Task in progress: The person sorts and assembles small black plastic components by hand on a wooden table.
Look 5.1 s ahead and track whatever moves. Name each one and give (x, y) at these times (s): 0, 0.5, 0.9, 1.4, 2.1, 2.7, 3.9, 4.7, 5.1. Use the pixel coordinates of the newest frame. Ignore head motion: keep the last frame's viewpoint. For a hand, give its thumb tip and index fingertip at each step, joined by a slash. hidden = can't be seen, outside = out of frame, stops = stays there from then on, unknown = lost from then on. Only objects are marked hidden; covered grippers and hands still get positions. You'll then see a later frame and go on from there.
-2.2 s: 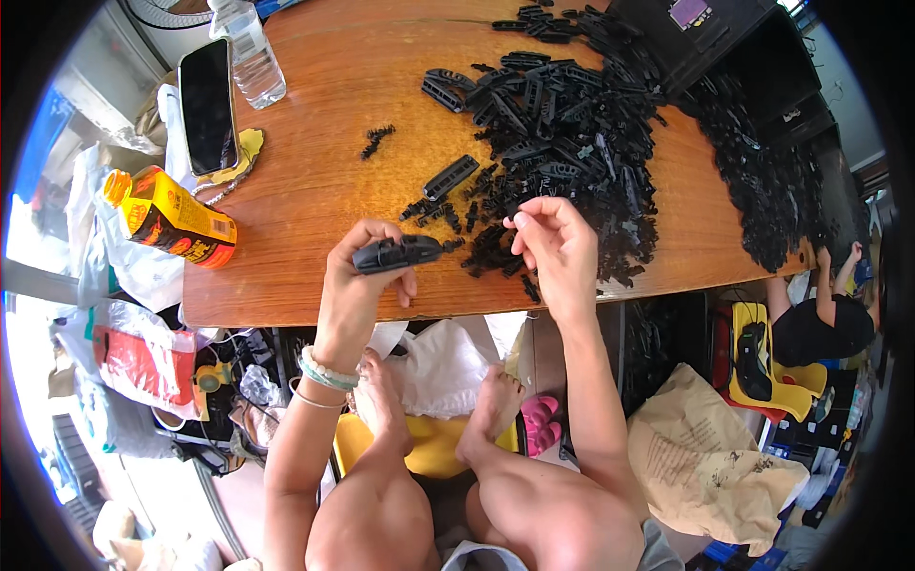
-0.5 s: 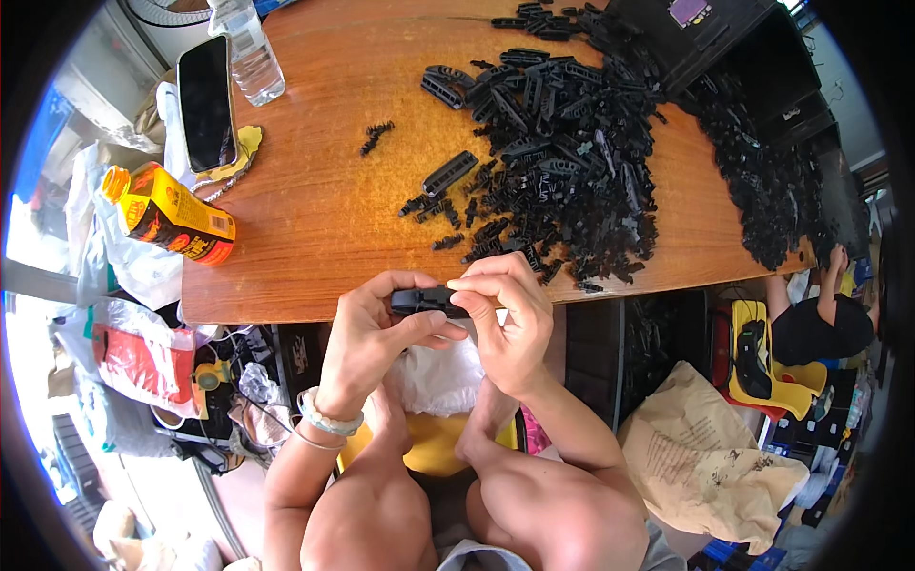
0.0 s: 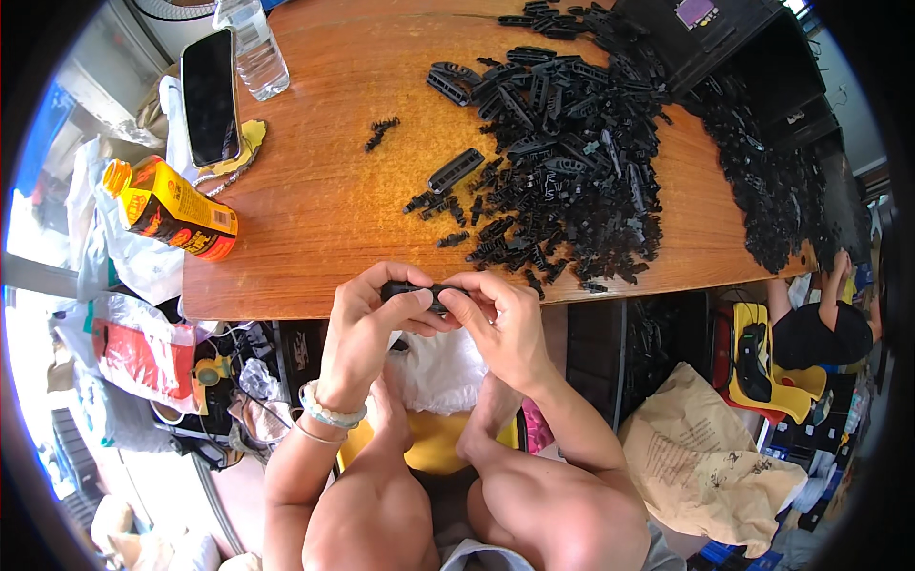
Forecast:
long black plastic housing: (419, 295) (427, 352) (427, 352) hidden hidden hidden hidden hidden hidden
long black plastic housing: (456, 170) (456, 170) (445, 145) (456, 286) (445, 299) (468, 354) hidden hidden hidden
long black plastic housing: (448, 89) (448, 89) (448, 89) (448, 89) (448, 89) (448, 89) (382, 172) (450, 284) (480, 293)
small black plastic clip: hidden hidden (533, 258) (474, 290) (455, 299) hidden hidden hidden hidden
left hand: (421, 291)/(425, 280) (415, 203)/(406, 188) (438, 162)/(428, 138) (431, 278)/(444, 259) (452, 314)/(432, 284) (416, 267)/(408, 256) (373, 174)/(376, 149) (461, 291)/(446, 267) (465, 297)/(466, 270)
right hand: (443, 296)/(448, 283) (477, 343)/(474, 327) (540, 271)/(553, 267) (491, 297)/(490, 282) (486, 307)/(489, 291) (483, 346)/(480, 332) (527, 227)/(536, 227) (507, 279)/(494, 262) (509, 276)/(500, 270)

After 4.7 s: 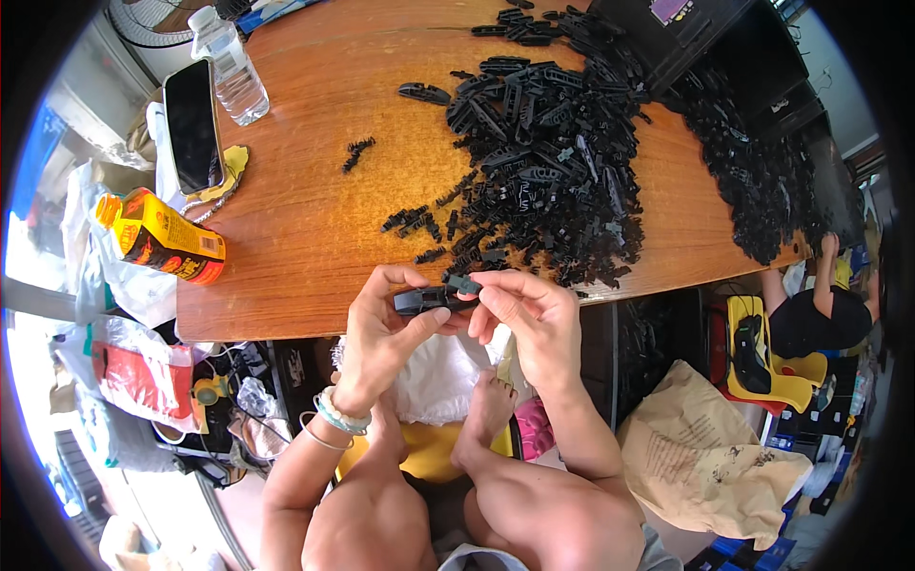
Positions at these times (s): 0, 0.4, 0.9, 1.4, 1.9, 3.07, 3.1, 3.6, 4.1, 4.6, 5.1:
long black plastic housing: (429, 300) (458, 308) (447, 311) (444, 326) (429, 358) hidden hidden hidden hidden hidden hidden
long black plastic housing: (423, 93) (423, 93) (423, 93) (423, 93) (423, 93) (425, 295) (424, 297) (451, 326) (432, 323) (438, 337) hidden
small black plastic clip: (463, 284) (463, 295) (457, 310) hidden hidden hidden hidden hidden hidden hidden hidden
left hand: (439, 307)/(424, 284) (444, 312)/(444, 285) (453, 324)/(447, 298) (440, 336)/(442, 302) (412, 126)/(417, 81) (428, 304)/(408, 291) (428, 306)/(407, 294) (447, 332)/(437, 292) (441, 333)/(431, 311) (424, 332)/(417, 316) (448, 220)/(437, 208)
right hand: (483, 293)/(469, 276) (485, 289)/(477, 284) (482, 303)/(483, 297) (461, 340)/(463, 312) (527, 275)/(521, 264) (544, 229)/(546, 220) (536, 237)/(536, 226) (473, 307)/(465, 285) (468, 320)/(465, 308) (457, 347)/(452, 328) (571, 226)/(568, 220)

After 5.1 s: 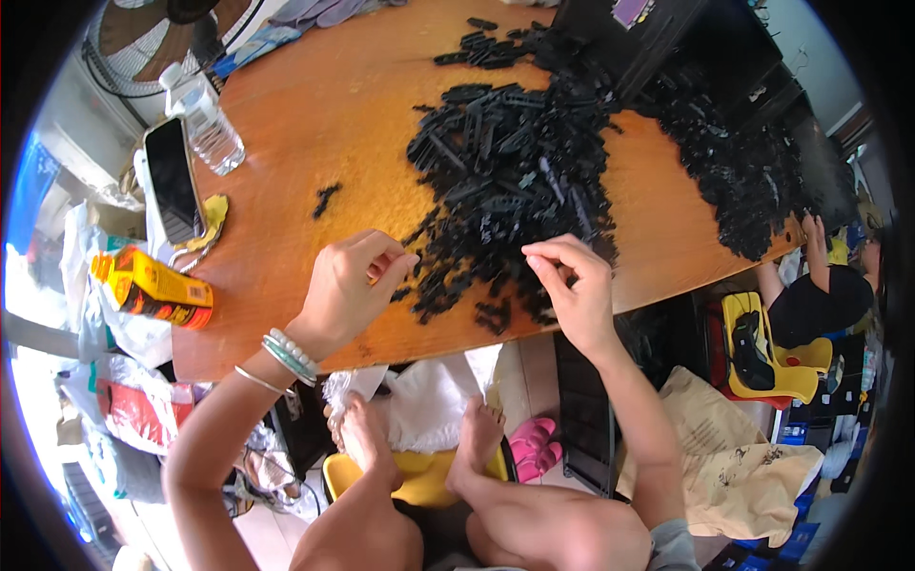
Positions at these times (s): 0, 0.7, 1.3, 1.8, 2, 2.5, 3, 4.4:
left hand: (410, 263)/(399, 252) (411, 147)/(406, 116) (414, 127)/(409, 103) (360, 197)/(359, 168) (349, 221)/(344, 196) (392, 192)/(395, 138) (438, 195)/(455, 158) (449, 164)/(443, 151)
right hand: (535, 256)/(532, 250) (581, 99)/(588, 92) (499, 83)/(502, 85) (369, 133)/(370, 126) (342, 152)/(340, 149) (523, 125)/(514, 117) (627, 205)/(634, 197) (617, 254)/(637, 245)

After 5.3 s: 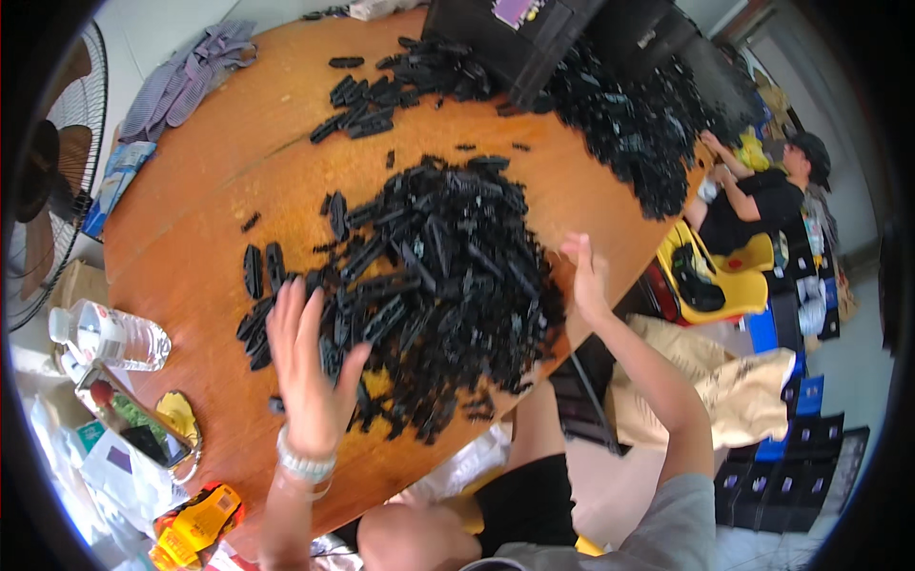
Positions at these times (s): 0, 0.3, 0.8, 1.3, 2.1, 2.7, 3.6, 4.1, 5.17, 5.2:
left hand: (364, 344)/(320, 294) (313, 458)/(243, 422) unknown
right hand: (573, 236)/(563, 233) (515, 127)/(507, 121) (469, 78)/(468, 60) (443, 103)/(436, 99) (420, 51)/(418, 40) (441, 51)/(435, 43) (397, 45)/(394, 42) (425, 55)/(429, 49) (309, 65)/(301, 66) (300, 73)/(292, 74)

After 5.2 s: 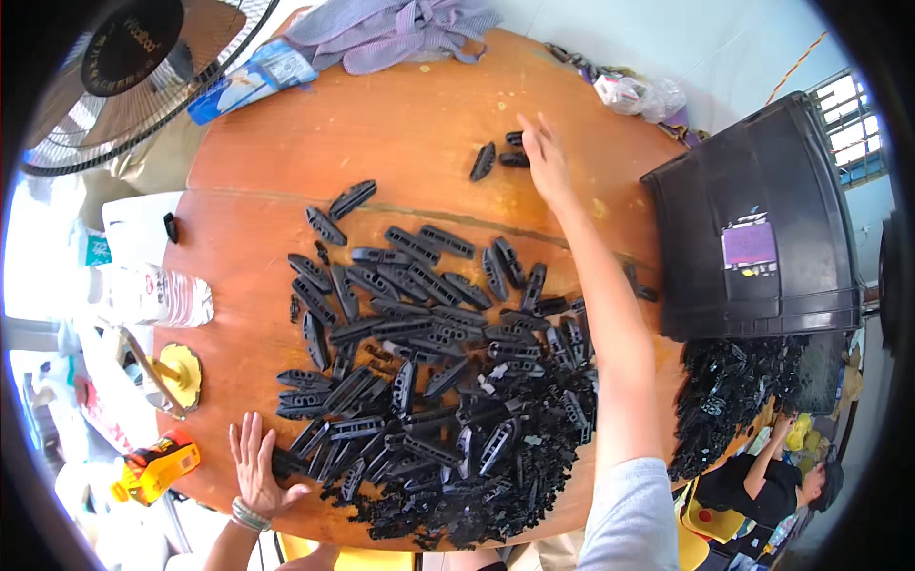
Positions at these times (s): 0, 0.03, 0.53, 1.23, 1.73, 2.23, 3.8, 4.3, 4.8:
left hand: (310, 486)/(267, 428) (309, 488)/(265, 430) (301, 493)/(254, 431) (315, 250)/(305, 202) (292, 283)/(289, 254) (297, 306)/(293, 278) (219, 534)/(191, 495) outside/(214, 547) (396, 553)/(396, 539)
right hand: (517, 136)/(507, 123) (502, 137)/(493, 125) (353, 329)/(334, 303) (468, 255)/(466, 222) (347, 294)/(345, 265) (474, 421)/(468, 410) (504, 459)/(503, 455) (438, 462)/(444, 453) (438, 444)/(432, 437)

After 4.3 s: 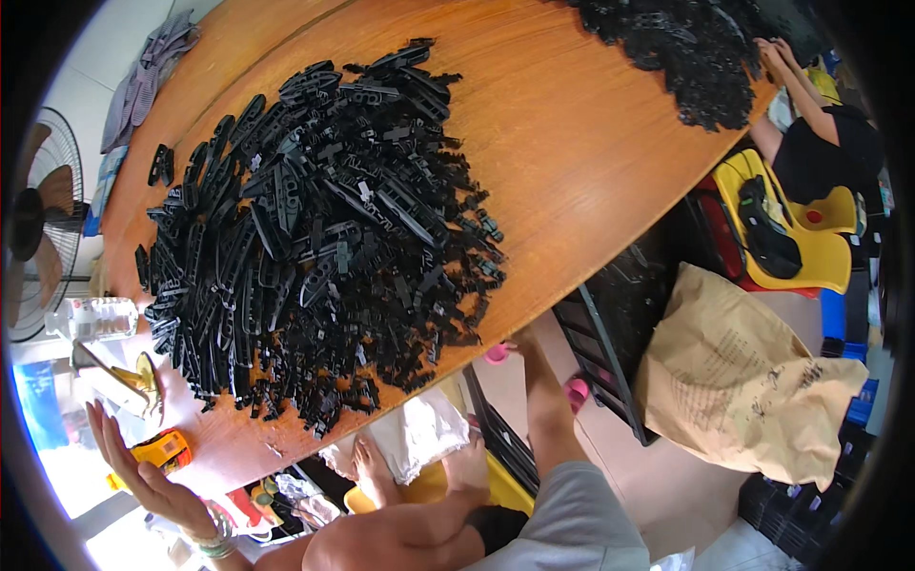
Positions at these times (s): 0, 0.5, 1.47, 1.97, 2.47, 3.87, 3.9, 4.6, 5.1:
long black plastic housing: hidden hidden (556, 388) (534, 403) (462, 444) (308, 482) (306, 485) (313, 481) (369, 467)
left hand: (131, 463)/(96, 416) (492, 459)/(484, 442) (155, 446)/(150, 414) (199, 527)/(193, 457) (412, 474)/(401, 430) (320, 494)/(303, 472) (318, 496)/(302, 474) (324, 490)/(321, 466) (364, 481)/(355, 459)
right hand: (501, 329)/(504, 317) (501, 315)/(494, 313) (537, 384)/(538, 388) (502, 301)/(501, 292) (475, 439)/(477, 432) (331, 487)/(319, 478) (327, 490)/(315, 482) (336, 481)/(316, 479) (375, 471)/(370, 456)

